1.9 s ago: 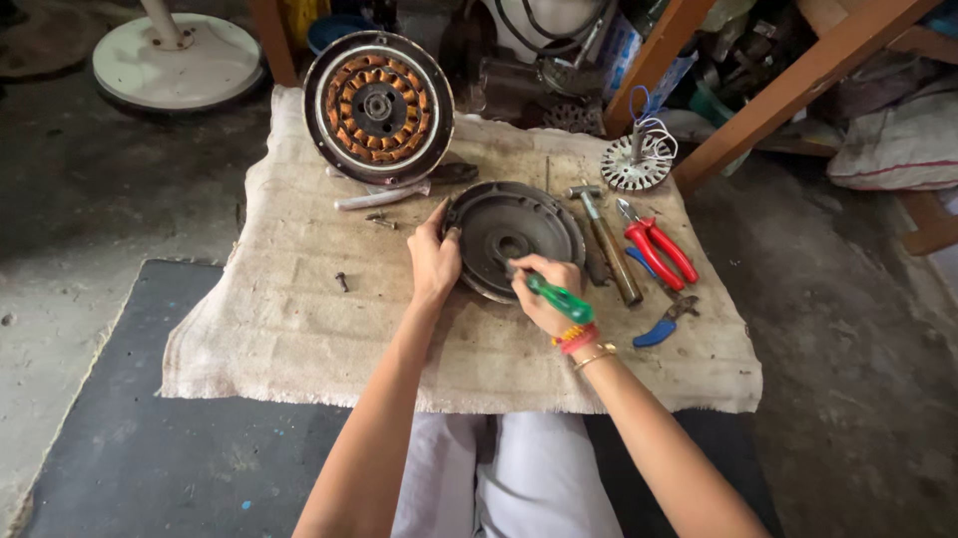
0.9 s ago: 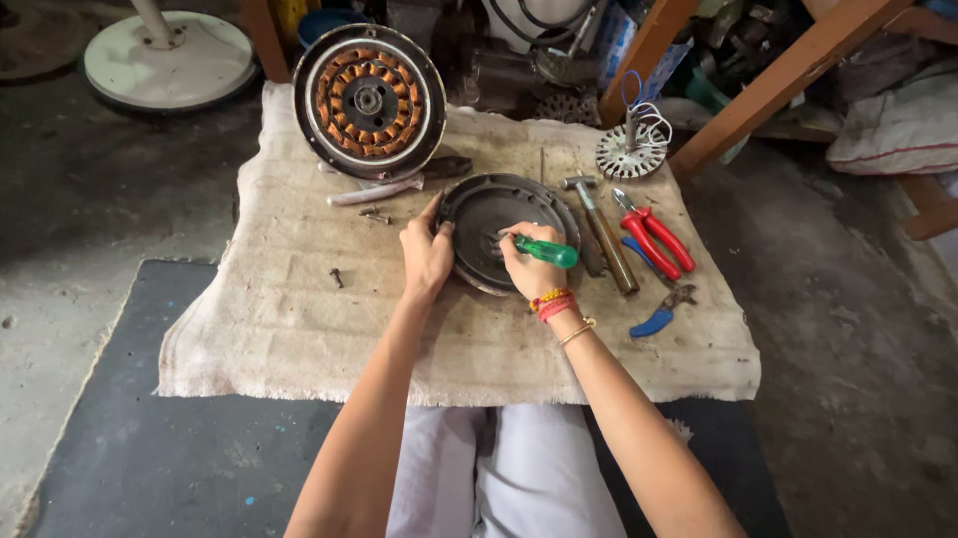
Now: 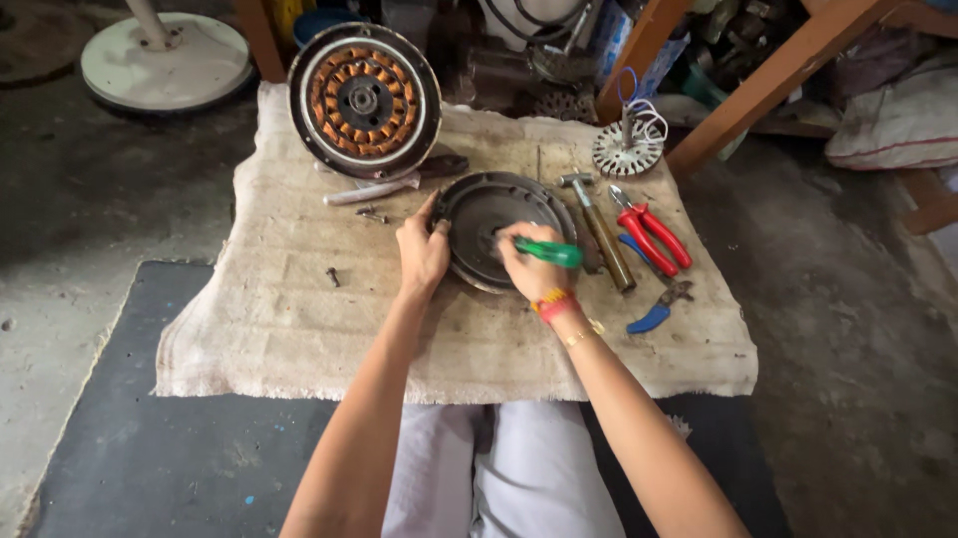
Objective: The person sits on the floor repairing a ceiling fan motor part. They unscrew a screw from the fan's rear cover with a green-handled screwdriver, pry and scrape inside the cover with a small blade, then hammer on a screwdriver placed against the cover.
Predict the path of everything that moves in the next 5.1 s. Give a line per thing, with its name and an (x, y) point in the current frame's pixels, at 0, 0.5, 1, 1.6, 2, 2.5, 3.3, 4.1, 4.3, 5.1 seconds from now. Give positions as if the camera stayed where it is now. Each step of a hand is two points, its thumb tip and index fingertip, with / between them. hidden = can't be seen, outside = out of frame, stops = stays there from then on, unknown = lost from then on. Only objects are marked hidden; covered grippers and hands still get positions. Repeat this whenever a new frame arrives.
green-handled screwdriver: (539, 250) (552, 263) (568, 261) (564, 253) (553, 258) (527, 245) (526, 267) (517, 260) (526, 257) (528, 263)
left hand: (443, 220)/(437, 188) (443, 224)/(436, 191) (443, 220)/(436, 188) (444, 218)/(435, 184) (443, 222)/(436, 191) (443, 224)/(436, 194) (428, 208)/(422, 197) (423, 225)/(413, 202) stops

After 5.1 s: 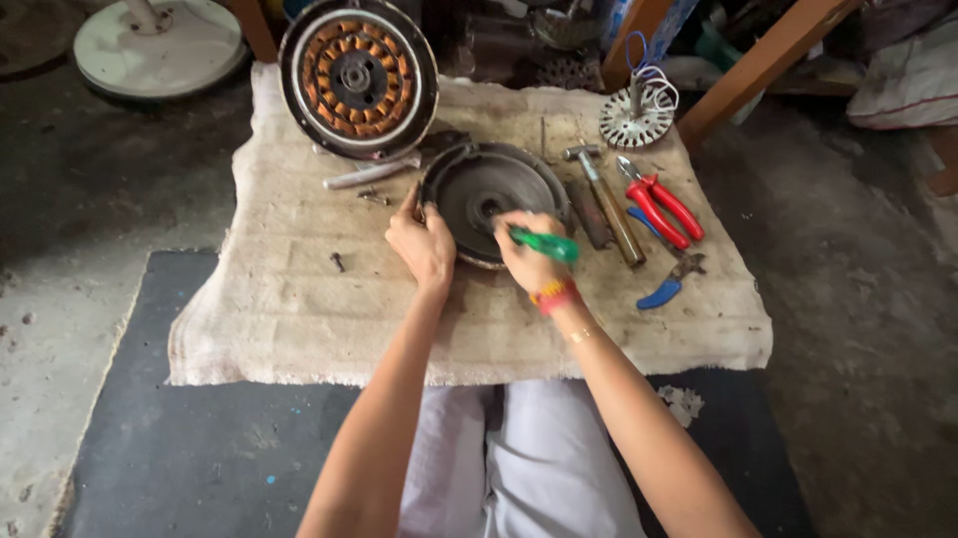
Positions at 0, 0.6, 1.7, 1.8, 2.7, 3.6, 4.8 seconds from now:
green-handled screwdriver: (536, 241) (563, 257) (541, 223) (552, 233) (537, 220) (569, 221) (531, 197)
right hand: (497, 221)/(497, 220) (528, 239)/(523, 233) (509, 223)/(510, 222) (505, 233)/(503, 231) (508, 214)/(509, 210) (504, 222)/(499, 228) (501, 196)/(499, 199)

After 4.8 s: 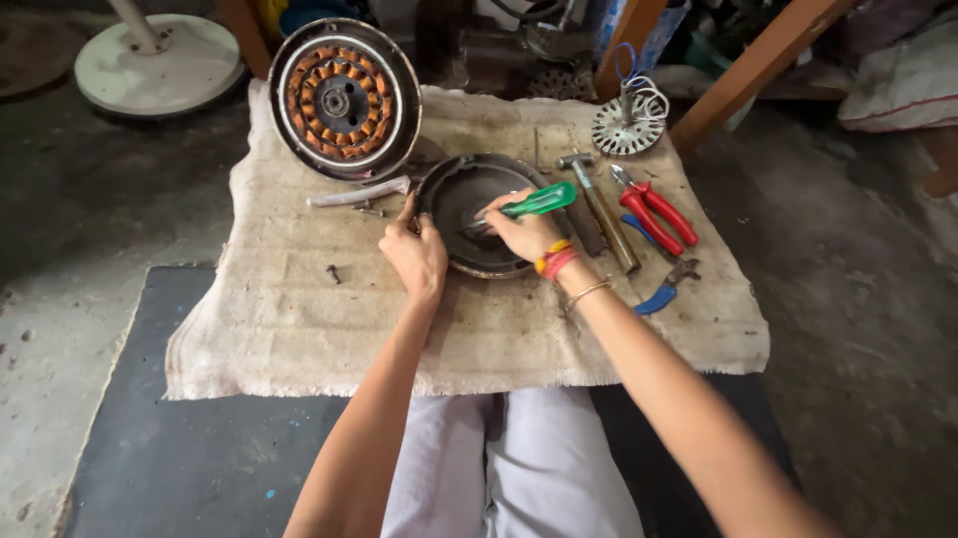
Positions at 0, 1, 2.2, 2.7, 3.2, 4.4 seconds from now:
green-handled screwdriver: (527, 206) (535, 213) (528, 219) (549, 227) (524, 212) (538, 212)
left hand: (424, 217)/(413, 191) (429, 189)/(424, 167) (420, 205)/(414, 173) (431, 196)/(419, 176) (428, 204)/(417, 176) (427, 204)/(416, 176)
right hand: (497, 205)/(495, 209) (508, 215)/(506, 213) (489, 211)/(492, 211) (496, 211)/(493, 214) (489, 199)/(493, 200) (481, 198)/(474, 201)

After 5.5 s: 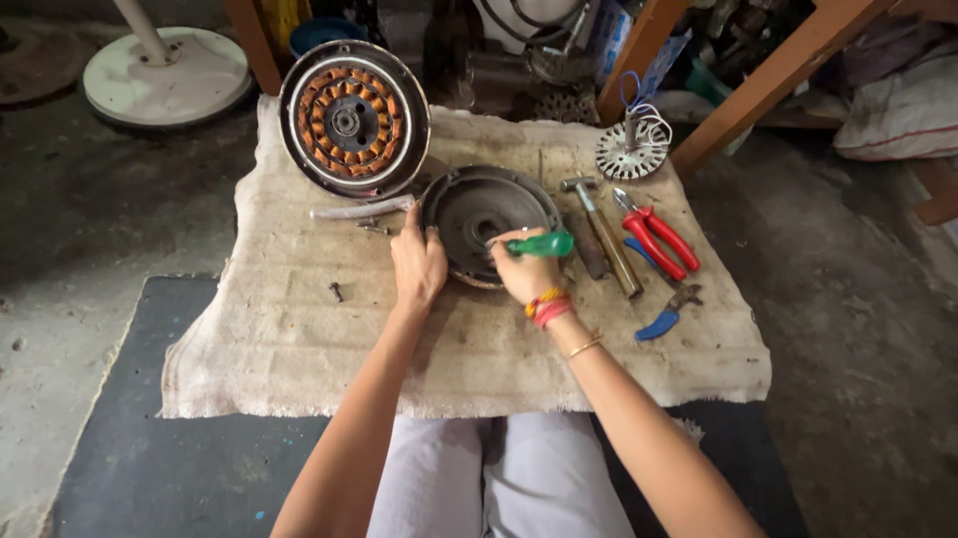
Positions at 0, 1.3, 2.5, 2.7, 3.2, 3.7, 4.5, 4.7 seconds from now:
green-handled screwdriver: (531, 245) (530, 237) (511, 225) (537, 236) (519, 234) (507, 222) (539, 241) (514, 239)
left hand: (430, 221)/(415, 195) (423, 221)/(416, 207) (426, 225)/(419, 212) (425, 225)/(417, 210) (424, 226)/(414, 213) (436, 247)/(413, 235) (422, 233)/(409, 219) (428, 240)/(417, 232)
right hand: (484, 231)/(478, 235) (481, 226)/(483, 232) (482, 209)/(482, 210) (484, 225)/(481, 228) (481, 214)/(487, 216) (474, 211)/(473, 212) (489, 234)/(488, 240) (476, 230)/(477, 234)

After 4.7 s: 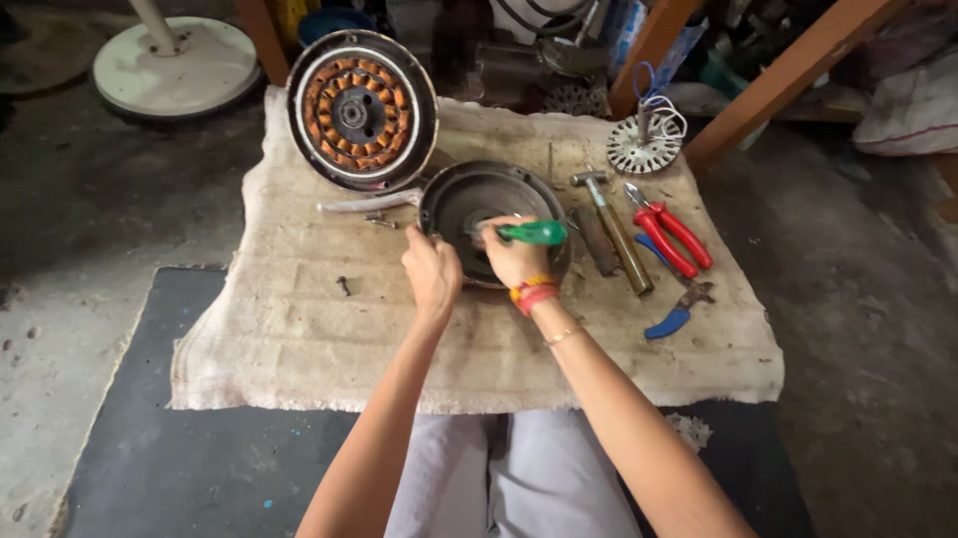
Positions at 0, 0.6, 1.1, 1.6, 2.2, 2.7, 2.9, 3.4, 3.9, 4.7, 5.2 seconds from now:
green-handled screwdriver: (522, 233) (550, 233) (530, 226) (527, 235) (537, 232) (529, 218) (538, 232) (531, 210) (554, 230) (536, 219) (552, 224)
left hand: (435, 233)/(424, 225) (453, 251)/(448, 260) (432, 213)/(420, 199) (431, 222)/(418, 201) (436, 231)/(420, 205) stops
right hand: (484, 224)/(485, 227) (500, 226)/(496, 230) (496, 218)/(491, 219) (487, 222)/(483, 222) (495, 213)/(497, 213) (492, 210)/(484, 212) (487, 217)/(482, 221) (493, 204)/(486, 207) (490, 220)/(477, 224) (497, 214)/(487, 216) (488, 219)/(477, 225)

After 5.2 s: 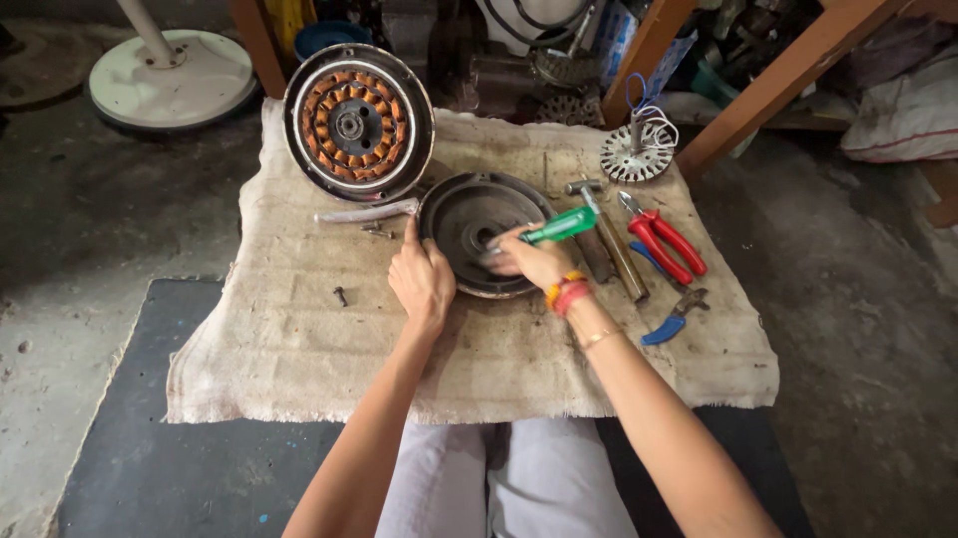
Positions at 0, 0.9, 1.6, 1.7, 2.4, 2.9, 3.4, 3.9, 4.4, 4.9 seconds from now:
green-handled screwdriver: (548, 232) (533, 239) (549, 270) (549, 273) (538, 272) (504, 258) (518, 268) (497, 259) (491, 240) (521, 254)
left hand: (425, 240)/(409, 215) (451, 271)/(416, 249) (422, 217)/(406, 192) (419, 227)/(405, 200) (417, 240)/(400, 212) stops
right hand: (484, 228)/(473, 234) (482, 233)/(473, 232) (504, 276)/(498, 260) (502, 273)/(499, 260) (479, 266)/(480, 262) (475, 253)/(474, 248) (469, 262)/(470, 259) (459, 246)/(460, 242) (462, 235)/(466, 232) (469, 249)/(471, 244)

